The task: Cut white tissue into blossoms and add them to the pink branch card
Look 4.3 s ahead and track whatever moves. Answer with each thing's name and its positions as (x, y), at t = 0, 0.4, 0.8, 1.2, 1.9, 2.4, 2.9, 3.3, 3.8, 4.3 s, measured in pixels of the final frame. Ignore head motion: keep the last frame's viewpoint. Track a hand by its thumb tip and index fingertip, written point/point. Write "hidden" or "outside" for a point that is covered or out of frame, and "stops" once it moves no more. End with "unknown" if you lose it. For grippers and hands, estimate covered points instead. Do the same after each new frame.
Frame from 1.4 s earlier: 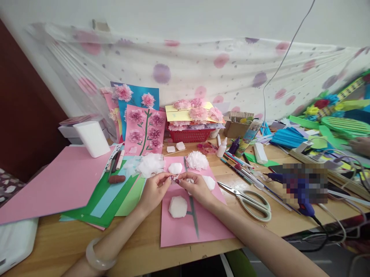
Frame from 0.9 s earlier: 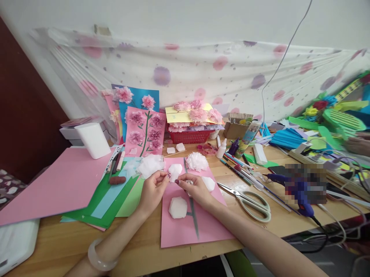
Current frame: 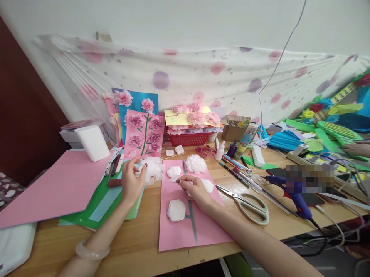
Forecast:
thin white tissue petal: hidden hidden hidden hidden hidden hidden hidden hidden (169, 178) (158, 169)
left hand: (147, 167)/(145, 160) (173, 185)/(175, 178) (171, 186)/(178, 179) (170, 183)/(176, 178) (172, 184)/(170, 186) (172, 185)/(170, 187) (171, 186)/(175, 180) (169, 183)/(169, 181) (167, 178)/(166, 177) (157, 172)/(156, 171)

